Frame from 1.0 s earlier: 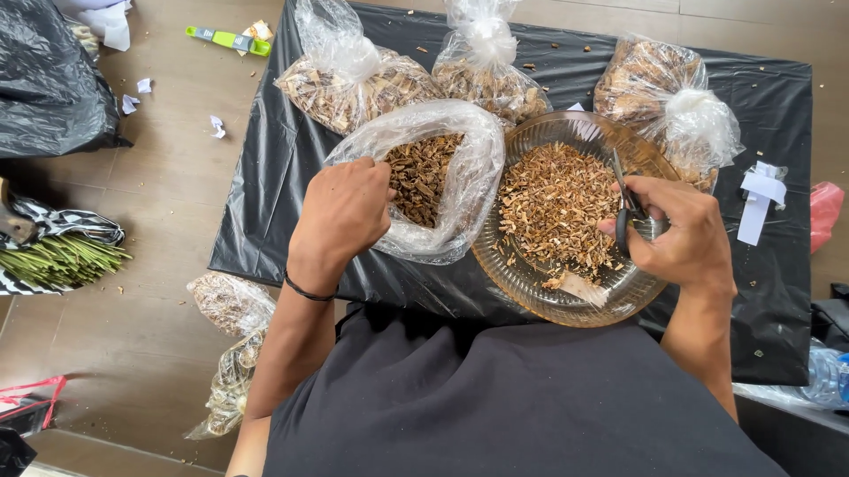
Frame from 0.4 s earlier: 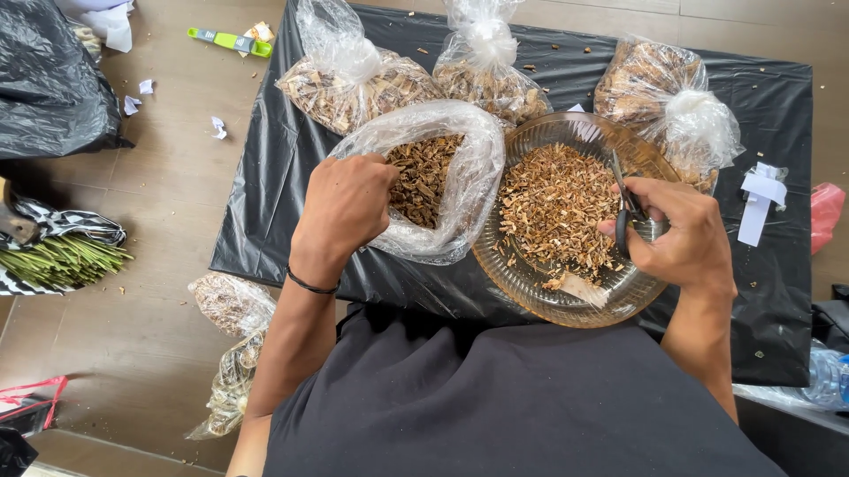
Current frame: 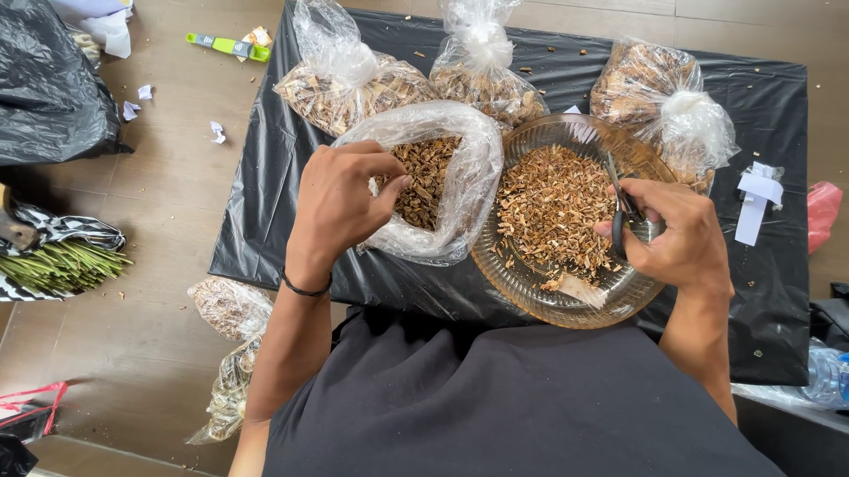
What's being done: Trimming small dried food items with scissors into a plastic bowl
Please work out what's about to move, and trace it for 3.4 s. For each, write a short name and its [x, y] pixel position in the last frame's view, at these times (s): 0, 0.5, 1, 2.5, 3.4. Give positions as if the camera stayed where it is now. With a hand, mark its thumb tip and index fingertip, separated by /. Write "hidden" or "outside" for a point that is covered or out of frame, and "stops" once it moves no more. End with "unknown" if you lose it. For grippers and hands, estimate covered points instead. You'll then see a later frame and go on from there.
black-handled scissors: [621, 205] [620, 204] [619, 204] [619, 243] [594, 239]
small brown dried food piece: hidden hidden hidden [544, 208] [568, 210]
left hand: [410, 178]/[403, 182] [405, 168]/[403, 176] [403, 166]/[414, 150] [549, 213]/[537, 214] [566, 214]/[556, 217]
right hand: [594, 227]/[617, 198] [595, 225]/[616, 193] [594, 228]/[613, 192] [591, 264]/[596, 227] [578, 268]/[589, 242]

